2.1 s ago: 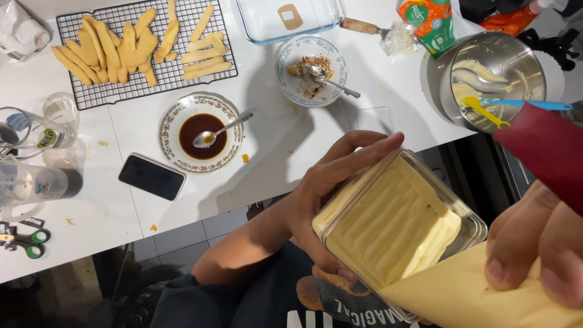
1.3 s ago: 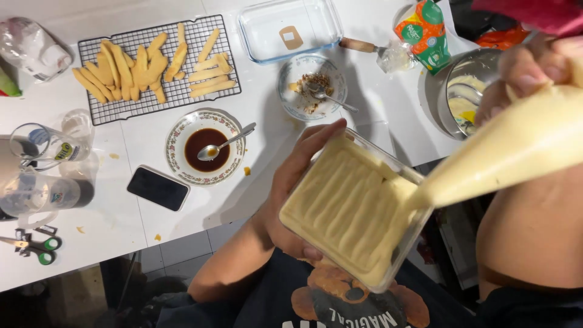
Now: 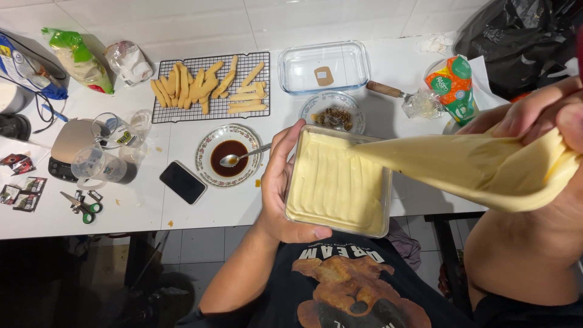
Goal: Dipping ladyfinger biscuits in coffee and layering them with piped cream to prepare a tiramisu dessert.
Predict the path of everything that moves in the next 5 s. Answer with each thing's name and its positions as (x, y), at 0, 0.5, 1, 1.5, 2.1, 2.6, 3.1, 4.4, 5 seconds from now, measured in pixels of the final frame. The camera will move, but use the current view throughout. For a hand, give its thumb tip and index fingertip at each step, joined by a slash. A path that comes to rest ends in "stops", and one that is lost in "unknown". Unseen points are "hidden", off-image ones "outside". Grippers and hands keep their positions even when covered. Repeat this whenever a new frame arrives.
clear square container of tiramisu: (339, 182) (302, 134) (261, 100) (275, 95) (306, 169) (307, 190) stops
piping bag of cream: (483, 169) (416, 97) (505, 118) (524, 146) (529, 186) (452, 204) (417, 190) (428, 174) (429, 171)
left hand: (324, 227)/(300, 124) (272, 178)/(279, 103) (198, 114)/(283, 47) (231, 123)/(275, 29) (320, 192)/(289, 142) (315, 211)/(290, 176) (316, 210)/(291, 173) (446, 164)/(437, 164) (446, 178)/(421, 156)
right hand: (550, 124)/(532, 141) (439, 111)/(471, 75) (530, 112)/(506, 92) (548, 119)/(548, 110) (545, 156)/(534, 156) (489, 195)/(479, 194) (449, 180)/(441, 191) (443, 184)/(455, 174) (436, 192)/(453, 178)

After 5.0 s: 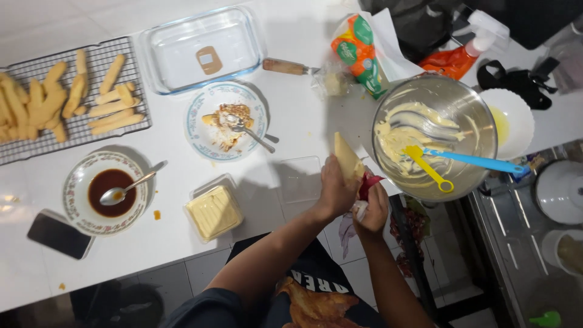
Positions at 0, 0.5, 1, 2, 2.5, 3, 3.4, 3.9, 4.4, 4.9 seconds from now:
piping bag of cream: (348, 164) (349, 176) stops
straight ladyfinger biscuit: (112, 108) (112, 108) (112, 108) (112, 108) (112, 108) (110, 115) (72, 115) (78, 176) (189, 233) (230, 218)
irregular ladyfinger biscuit: (74, 97) (74, 97) (74, 97) (71, 102) (91, 106) stops
left hand: (360, 179)/(333, 155) (215, 286)/(218, 267) outside unknown
right hand: (350, 198)/(367, 177) (346, 224)/(380, 204) (247, 267)/(264, 272) (60, 92)/(52, 87) (79, 98)/(76, 94) (106, 118)/(112, 110) (67, 122)/(67, 112) (68, 187)/(63, 186) (187, 250)/(195, 245) (232, 228)/(235, 223)

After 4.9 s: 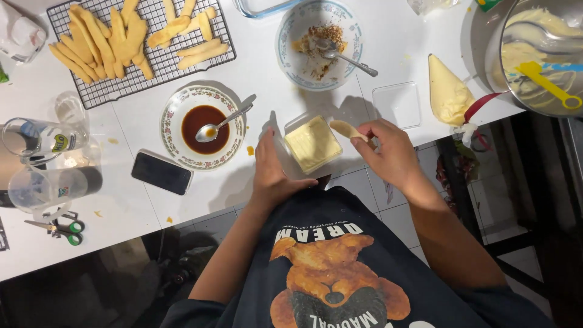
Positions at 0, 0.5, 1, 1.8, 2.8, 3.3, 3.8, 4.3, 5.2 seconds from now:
clear square container of tiramisu: (312, 144) (312, 144) (312, 144) (312, 144) (317, 137) (312, 136) (314, 136) (307, 136) (252, 44)
straight ladyfinger biscuit: (347, 130) (304, 131) (302, 131) (311, 133) (388, 121) (388, 134) (374, 133) (335, 140) (456, 124)
left hand: (314, 183)/(270, 130) (295, 157)/(282, 129) (296, 144)/(291, 134) (292, 140)/(292, 131) (302, 175)/(284, 133) (299, 179)/(273, 137) (304, 181)/(274, 140) (297, 176)/(268, 137) (182, 140)/(153, 39)
right hand: (354, 139)/(356, 134) (317, 135)/(318, 130) (313, 135)/(313, 127) (324, 137)/(316, 125) (382, 151)/(380, 139) (376, 166)/(381, 153) (364, 164)/(366, 151) (332, 166)/(338, 150) (439, 165)/(450, 142)

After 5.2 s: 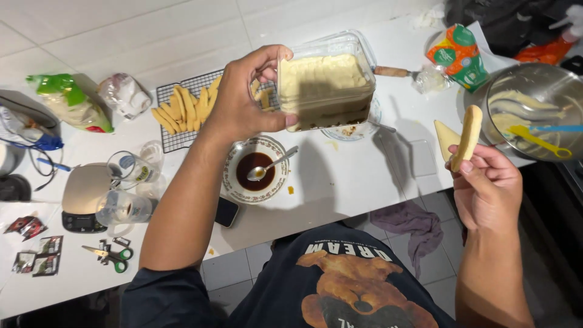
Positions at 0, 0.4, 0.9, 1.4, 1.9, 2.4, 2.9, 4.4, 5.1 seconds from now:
clear square container of tiramisu: (324, 84) (272, 30) (229, 10) (195, 29) (179, 75) (200, 39) outside (355, 153) (345, 182)
straight ladyfinger biscuit: (467, 138) (456, 135) (440, 124) (438, 121) (443, 119) (448, 116) (450, 115) (439, 129) (358, 163)
left hand: (294, 117)/(292, 62) (232, 78)/outside (184, 81)/outside (111, 101)/outside (39, 124)/outside (103, 93)/outside (157, 56)/outside (364, 180)/(323, 143) (358, 202)/(319, 177)
right hand: (461, 164)/(466, 149) (453, 159)/(454, 142) (440, 148)/(441, 129) (440, 143)/(438, 125) (443, 140)/(445, 121) (446, 137)/(448, 119) (448, 136)/(450, 120) (446, 146)/(454, 130) (368, 171)/(369, 163)

